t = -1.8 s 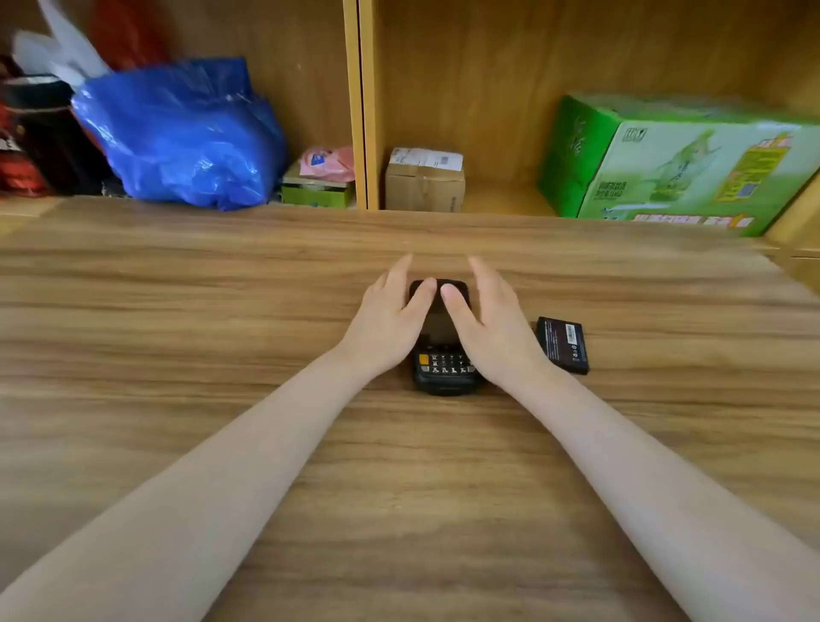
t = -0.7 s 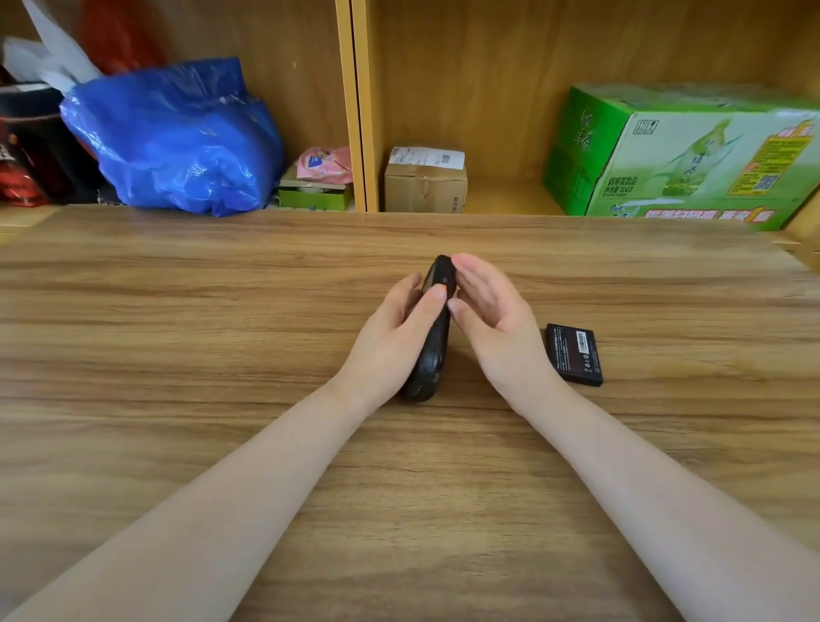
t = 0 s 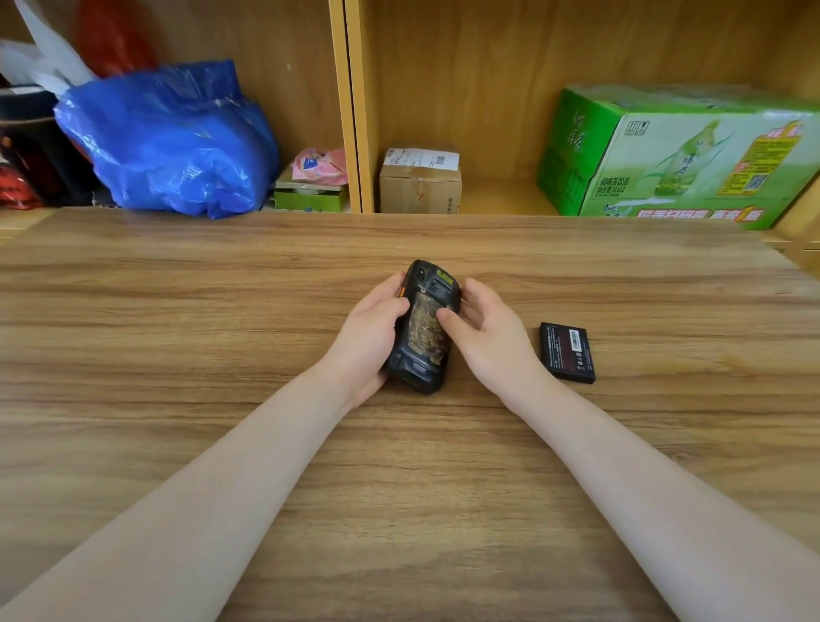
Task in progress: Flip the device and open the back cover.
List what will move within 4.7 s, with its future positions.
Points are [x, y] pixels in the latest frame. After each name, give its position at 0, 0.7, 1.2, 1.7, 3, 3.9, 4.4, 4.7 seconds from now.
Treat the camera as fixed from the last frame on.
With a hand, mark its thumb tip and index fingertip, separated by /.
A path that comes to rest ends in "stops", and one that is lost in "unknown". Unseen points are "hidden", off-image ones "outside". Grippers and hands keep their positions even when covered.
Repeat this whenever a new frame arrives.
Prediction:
black handheld device: [423, 327] [426, 343] stops
left hand: [403, 305]/[410, 275] [401, 314]/[399, 286] [398, 303]/[405, 282] stops
right hand: [439, 312]/[452, 280] [436, 318]/[447, 283] [459, 308]/[452, 288] [454, 310]/[451, 289] [451, 305]/[450, 291] [446, 303]/[450, 292] [447, 288]/[446, 293] [445, 289]/[446, 293]

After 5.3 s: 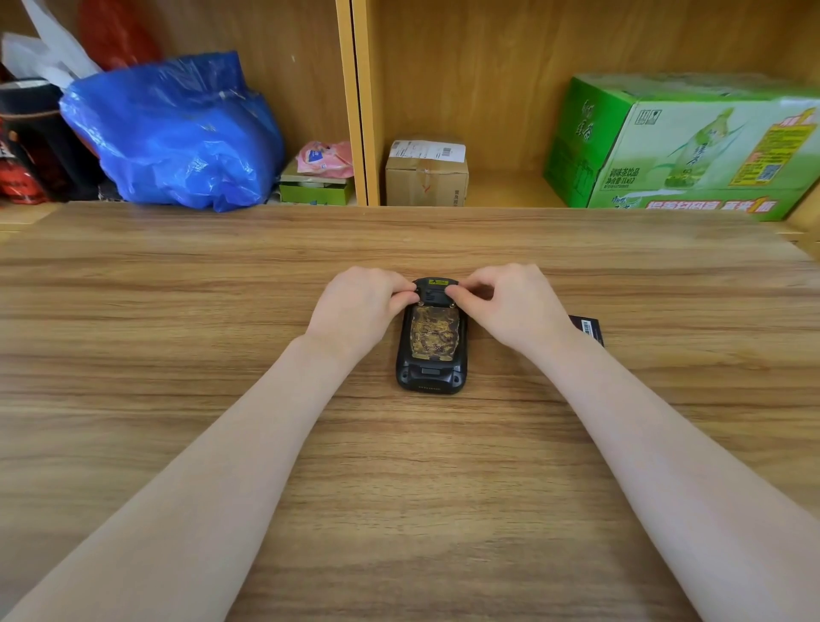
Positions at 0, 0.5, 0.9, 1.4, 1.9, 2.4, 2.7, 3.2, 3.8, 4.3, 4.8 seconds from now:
left hand: [415, 288]/[413, 281] [417, 288]/[414, 284] [416, 289]/[413, 284] [418, 287]/[413, 287] [417, 288]/[410, 290] [407, 289]/[420, 272] [405, 291]/[420, 271] [404, 290]/[417, 268] [406, 289]/[419, 269] [405, 294]/[421, 295] [407, 312]/[431, 290]
right hand: [449, 284]/[453, 285] [449, 280]/[454, 286] [448, 279]/[454, 285] [450, 281]/[454, 284] [460, 278]/[456, 287] [459, 295]/[443, 292] [450, 293]/[438, 297] [453, 296]/[438, 286] [458, 290]/[439, 290] [450, 288]/[440, 292] [454, 296]/[441, 285]

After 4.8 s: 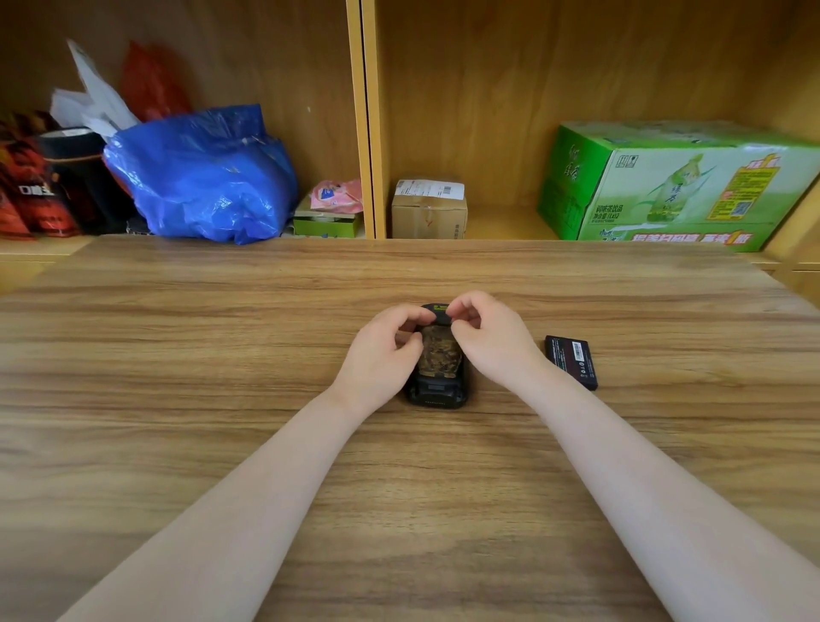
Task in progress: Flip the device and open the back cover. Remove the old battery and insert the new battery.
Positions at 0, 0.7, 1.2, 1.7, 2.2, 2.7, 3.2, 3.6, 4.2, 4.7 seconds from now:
brown patterned back cover: [439, 350] [440, 343] [428, 330] [360, 348] [356, 360] stops
left hand: [414, 334]/[436, 315] [416, 341]/[416, 310] [403, 327]/[406, 294] [333, 341]/[341, 314] [328, 353]/[336, 329] [358, 342]/[365, 314] [427, 373]/[418, 334] [432, 397]/[419, 333] [425, 368]/[422, 331] [420, 366]/[425, 332]
right hand: [456, 320]/[444, 311] [461, 322]/[469, 310] [447, 308]/[456, 298] [374, 322]/[387, 315] [367, 334]/[383, 332] [403, 316]/[403, 311] [447, 364]/[449, 327] [451, 379]/[450, 331] [455, 365]/[459, 339] [448, 373]/[455, 351]

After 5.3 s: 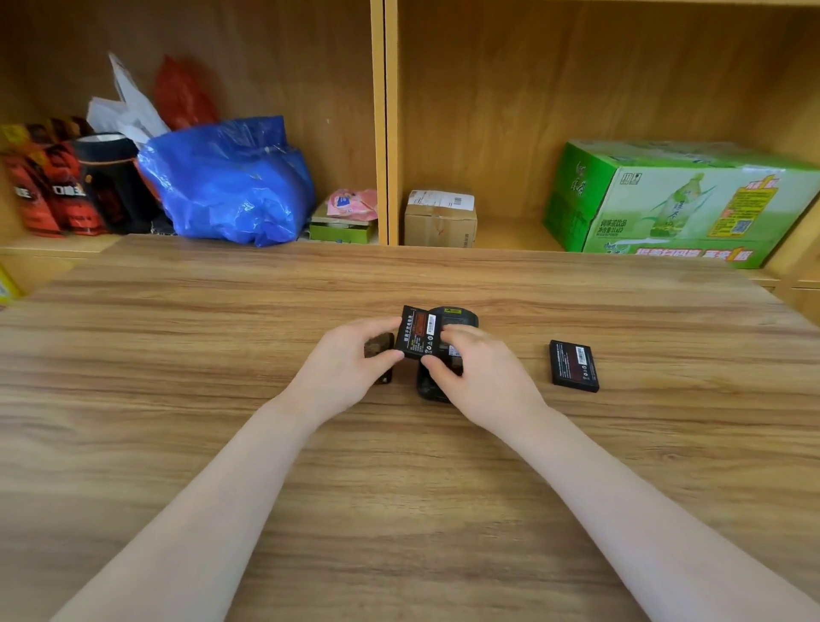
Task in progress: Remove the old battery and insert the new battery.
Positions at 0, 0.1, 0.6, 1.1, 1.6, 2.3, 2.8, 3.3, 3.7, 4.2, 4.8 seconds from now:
black rectangular battery: [419, 332] [401, 331] [321, 342] [318, 352] stops
black rectangular battery: [574, 365] [574, 365] [574, 365] [574, 365] [574, 365] [575, 365] [575, 365] [570, 358] [525, 336] [444, 344] [453, 356]
left hand: [398, 351]/[405, 314] [380, 352]/[387, 315] [300, 362]/[310, 329] [295, 368]/[301, 336] [297, 365]/[304, 321] [495, 346]/[496, 319] [545, 366]/[535, 356] [566, 376]/[549, 350] [516, 354]/[508, 332] [428, 360]/[435, 331] [437, 367]/[436, 341]
right hand: [426, 355]/[432, 339] [408, 355]/[414, 341] [324, 362]/[341, 354] [316, 366]/[339, 357] [329, 349]/[343, 334] [527, 326]/[527, 318] [606, 345]/[613, 363] [582, 341]/[587, 365] [528, 330]/[518, 320] [449, 366]/[451, 354] [459, 371]/[462, 364]

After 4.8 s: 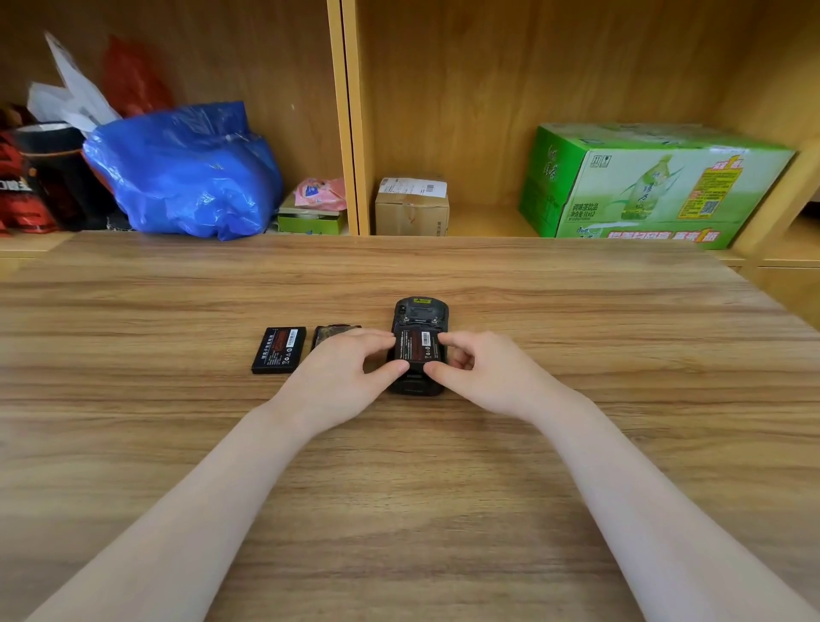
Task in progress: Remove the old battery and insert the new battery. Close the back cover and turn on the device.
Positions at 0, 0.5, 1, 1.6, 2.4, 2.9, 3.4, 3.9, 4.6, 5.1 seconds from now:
left hand: [403, 359]/[403, 333] [405, 357]/[406, 334] [402, 359]/[400, 334] [407, 360]/[401, 330] [403, 358]/[402, 333] [404, 355]/[404, 322] [398, 350]/[409, 334] [398, 351]/[407, 332] [318, 324]/[323, 302] [315, 328]/[320, 318]
right hand: [426, 362]/[430, 355] [427, 363]/[428, 353] [427, 360]/[431, 350] [426, 354]/[430, 333] [425, 359]/[427, 350] [431, 347]/[420, 333] [429, 352]/[421, 331] [429, 351]/[421, 335] [379, 329]/[379, 316] [337, 336]/[360, 327]

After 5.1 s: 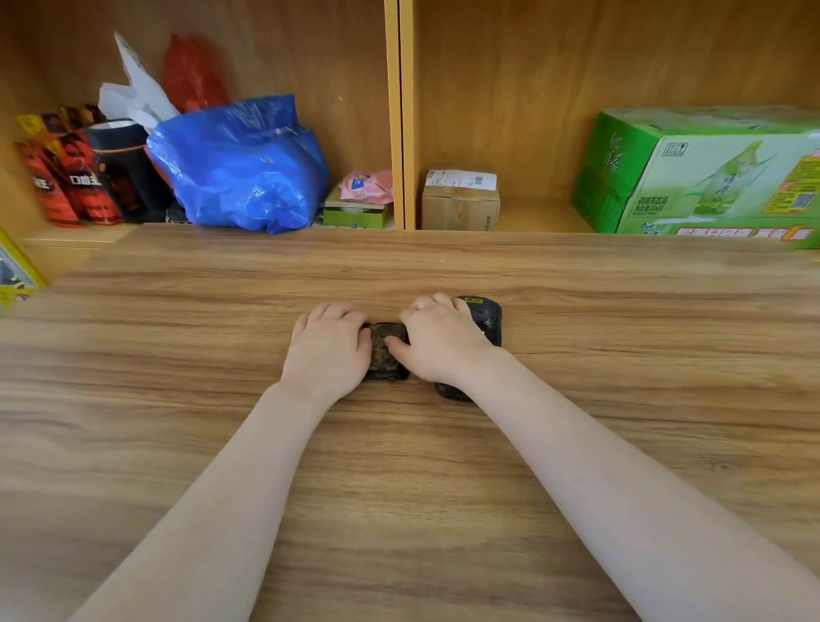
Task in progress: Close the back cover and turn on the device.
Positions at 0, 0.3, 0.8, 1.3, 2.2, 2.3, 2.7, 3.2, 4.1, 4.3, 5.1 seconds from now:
brown patterned back cover: [386, 350] [387, 351] [402, 331] [483, 327] [485, 333] [485, 332] [482, 332] [483, 334] [484, 334] [483, 334] [476, 347]
left hand: [364, 326]/[367, 315] [366, 324]/[370, 314] [376, 301]/[379, 284] [451, 296]/[456, 278] [450, 308]/[456, 285] [450, 307]/[456, 285] [451, 308]/[455, 285] [454, 310]/[459, 289] [456, 310]/[457, 290] [455, 310]/[458, 293] [453, 324]/[455, 315]
right hand: [386, 335]/[407, 326] [384, 334]/[408, 312] [405, 306]/[411, 285] [482, 302]/[484, 281] [483, 317]/[491, 292] [483, 316]/[488, 292] [481, 313]/[488, 293] [482, 318]/[489, 298] [484, 316]/[489, 296] [484, 317]/[488, 298] [479, 328]/[478, 310]

